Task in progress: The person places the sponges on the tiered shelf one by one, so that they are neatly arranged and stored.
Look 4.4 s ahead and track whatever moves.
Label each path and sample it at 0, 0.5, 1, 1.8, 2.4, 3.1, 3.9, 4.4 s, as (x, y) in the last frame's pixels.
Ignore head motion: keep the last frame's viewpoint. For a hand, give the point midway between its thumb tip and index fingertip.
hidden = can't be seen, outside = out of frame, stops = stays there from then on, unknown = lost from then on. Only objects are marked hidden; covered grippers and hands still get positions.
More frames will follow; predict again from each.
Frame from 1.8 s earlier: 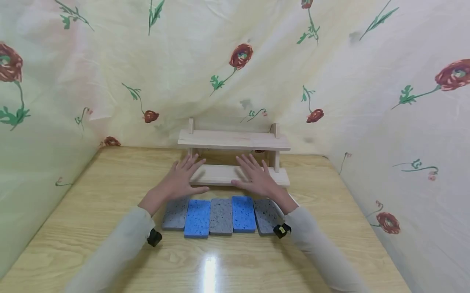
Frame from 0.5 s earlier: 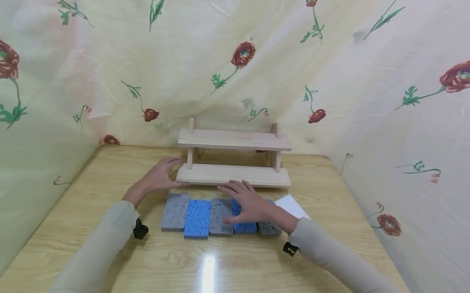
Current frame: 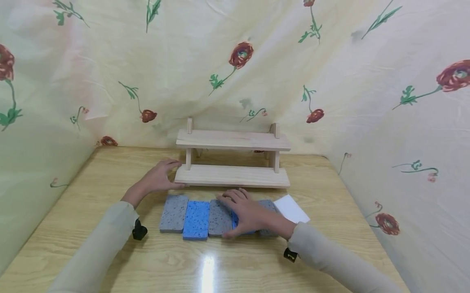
gray speckled sponge: (220, 218) (220, 218) (220, 218) (221, 213) (224, 201) (232, 172) (220, 138) (211, 134)
right hand: (227, 215) (229, 219) (228, 217) (229, 211) (234, 199) (242, 170) (230, 137) (221, 133)

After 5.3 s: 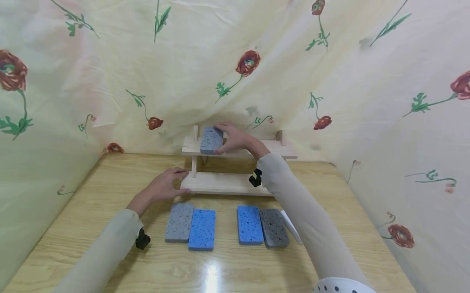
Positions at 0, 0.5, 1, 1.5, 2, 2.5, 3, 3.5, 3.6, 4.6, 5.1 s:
right hand: (221, 139) (218, 140) (219, 140) (221, 139) (230, 146) (252, 183) (259, 215) (259, 224) stops

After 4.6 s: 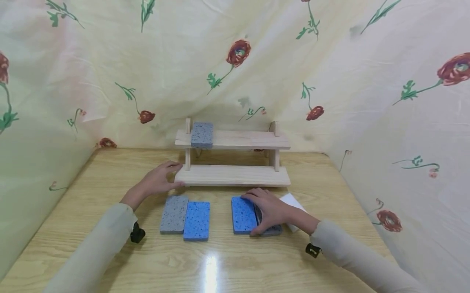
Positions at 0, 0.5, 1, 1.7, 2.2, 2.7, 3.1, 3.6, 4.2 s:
blue speckled sponge: (244, 215) (243, 215) (241, 208) (243, 180) (241, 154) (237, 141) (233, 135) (228, 134) (226, 135)
right hand: (252, 214) (252, 213) (251, 206) (252, 179) (252, 154) (246, 141) (243, 135) (237, 132) (235, 133)

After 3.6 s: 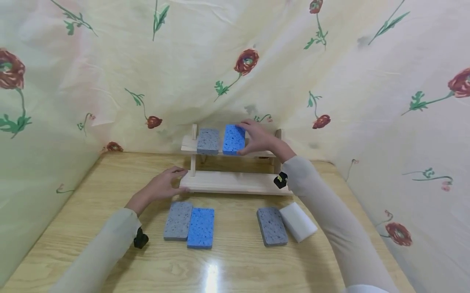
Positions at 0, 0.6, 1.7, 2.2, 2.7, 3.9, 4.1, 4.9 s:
right hand: (243, 139) (241, 140) (241, 141) (244, 139) (260, 153) (281, 222) stops

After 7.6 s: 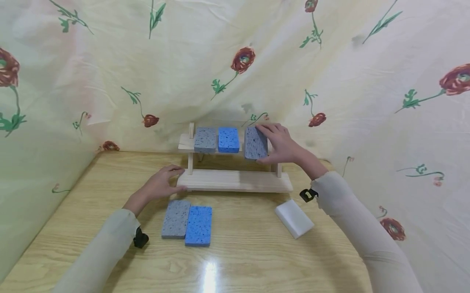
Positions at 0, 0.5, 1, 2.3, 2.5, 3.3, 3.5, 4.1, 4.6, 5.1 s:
dark gray speckled sponge: (256, 143) (253, 134) (251, 136) (252, 139) stops
right hand: (264, 143) (262, 134) (259, 134) (260, 138) (260, 138) (260, 138) (260, 137) (260, 139) (248, 153) (237, 166)

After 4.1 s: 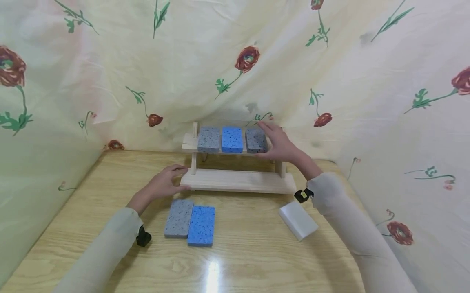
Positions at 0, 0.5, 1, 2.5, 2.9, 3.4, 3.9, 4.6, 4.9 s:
right hand: (264, 139) (252, 153) (240, 166) (213, 207) (211, 216) (213, 222) stops

